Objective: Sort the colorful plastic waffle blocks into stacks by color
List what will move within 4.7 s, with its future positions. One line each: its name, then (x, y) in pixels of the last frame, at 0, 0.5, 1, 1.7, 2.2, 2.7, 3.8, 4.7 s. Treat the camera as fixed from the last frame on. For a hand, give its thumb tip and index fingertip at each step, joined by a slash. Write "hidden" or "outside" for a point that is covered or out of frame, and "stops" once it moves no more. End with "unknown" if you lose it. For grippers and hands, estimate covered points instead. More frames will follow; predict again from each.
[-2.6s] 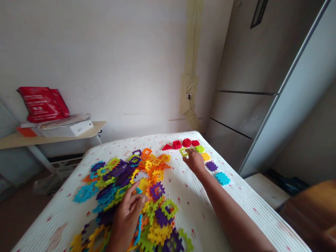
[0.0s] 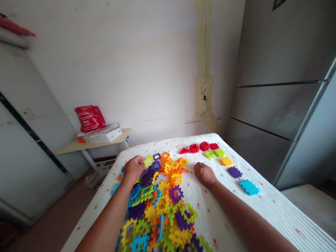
lime green window waffle block: (149, 161) (161, 198) (159, 202) hidden hidden hidden (210, 154) (210, 154)
lime green four-pane waffle block: (136, 165) (136, 165) (136, 165) (136, 165) (136, 165) (136, 165) (140, 163) (143, 157)
left hand: (144, 163)/(145, 162) (153, 197)/(157, 201) (153, 200)/(157, 203) (149, 199)/(153, 198) (149, 199)/(152, 197) (140, 198)/(143, 197) (141, 166)/(139, 160) (143, 160)/(142, 154)
right hand: (196, 170)/(195, 173) (185, 178)/(184, 179) (163, 218)/(157, 193) (212, 155)/(206, 152) (206, 155)/(207, 152) (208, 157)/(201, 154) (195, 177)/(194, 180) (195, 177)/(194, 180)

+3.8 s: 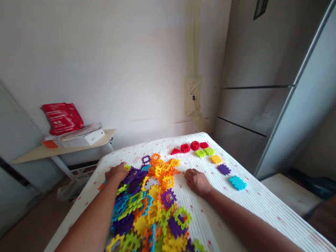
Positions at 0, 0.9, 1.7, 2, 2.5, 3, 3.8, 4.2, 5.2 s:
lime green four-pane waffle block: (127, 168) (131, 160) (156, 198) (155, 199) (157, 199) (157, 199) (159, 200) (200, 151) (199, 152)
left hand: (129, 171)/(126, 165) (131, 165)/(129, 157) (150, 205)/(147, 185) (152, 206)/(146, 185) (156, 207)/(148, 185) (154, 210)/(151, 189) (151, 206)/(149, 196) (147, 204)/(146, 196) (148, 206)/(147, 200)
right hand: (188, 178)/(186, 181) (187, 178)/(187, 181) (166, 210)/(167, 189) (155, 217)/(162, 199) (162, 214)/(161, 196) (164, 213)/(161, 198) (163, 214)/(163, 198) (200, 155)/(203, 153) (201, 154)/(202, 153)

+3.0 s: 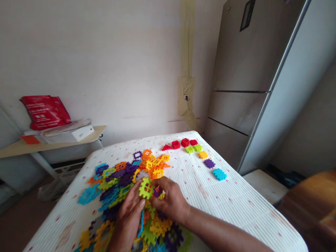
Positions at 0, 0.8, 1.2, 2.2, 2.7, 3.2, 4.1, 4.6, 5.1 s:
lime green four-pane waffle block: (146, 188) (148, 189) (189, 148) stops
solid lime green waffle block: (105, 185) (105, 185) (105, 185) (105, 185) (105, 185) (105, 185) (113, 179) (115, 181) (146, 193)
left hand: (143, 196)/(141, 180) (141, 193)/(139, 186) (137, 192)/(136, 187) (138, 194)/(137, 190) (122, 197)/(125, 191) (102, 193)/(107, 183) (108, 183)/(117, 170) (108, 179)/(104, 172) (135, 195)/(128, 188)
right hand: (152, 199)/(151, 187) (151, 200)/(152, 187) (189, 151)/(192, 149) (190, 151)/(191, 150) (179, 167)/(180, 169) (179, 169)/(180, 173) (179, 169)/(180, 173) (179, 169)/(180, 172) (155, 197)/(157, 177)

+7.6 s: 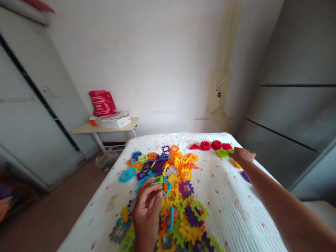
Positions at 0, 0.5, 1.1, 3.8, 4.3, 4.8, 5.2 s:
solid lime green waffle block: hidden hidden (146, 167) (231, 150) (232, 151) stops
left hand: (159, 192)/(158, 189) (130, 179)/(134, 177) (146, 171)/(148, 164) unknown
right hand: (230, 153)/(234, 153) (218, 169)/(217, 167) (207, 185)/(206, 188) (233, 153)/(235, 153) (221, 155)/(221, 154) (205, 180)/(207, 184) (206, 179)/(207, 184)

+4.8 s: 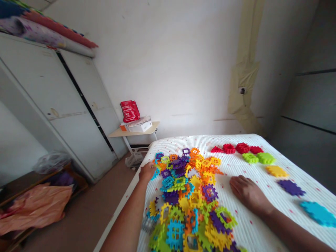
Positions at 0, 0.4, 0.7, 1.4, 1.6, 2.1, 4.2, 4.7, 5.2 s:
solid lime green waffle block: (161, 167) (161, 165) (161, 164) (190, 183) (200, 186) (204, 188) (267, 155) stops
right hand: (232, 185)/(234, 190) (232, 185)/(234, 190) (232, 184)/(234, 190) (227, 185)/(224, 181) (208, 205)/(208, 182) (208, 203)/(207, 184) (235, 182)/(233, 184) stops

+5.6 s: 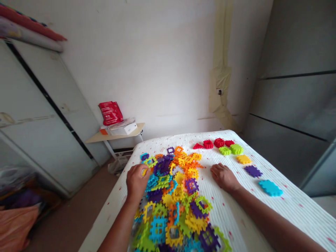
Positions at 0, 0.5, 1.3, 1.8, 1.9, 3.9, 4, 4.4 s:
lime green open-frame waffle block: (151, 162) (178, 183) (209, 154) (213, 155) stops
left hand: (148, 169)/(148, 170) (174, 194)/(176, 198) (167, 194)/(169, 191) (165, 193)/(167, 190) (165, 194)/(167, 191) (166, 159)/(165, 157) stops
right hand: (213, 172)/(213, 175) (187, 187)/(188, 184) (213, 156)/(213, 156) (213, 158)/(216, 155) (213, 159)/(215, 156) (210, 169)/(209, 172) stops

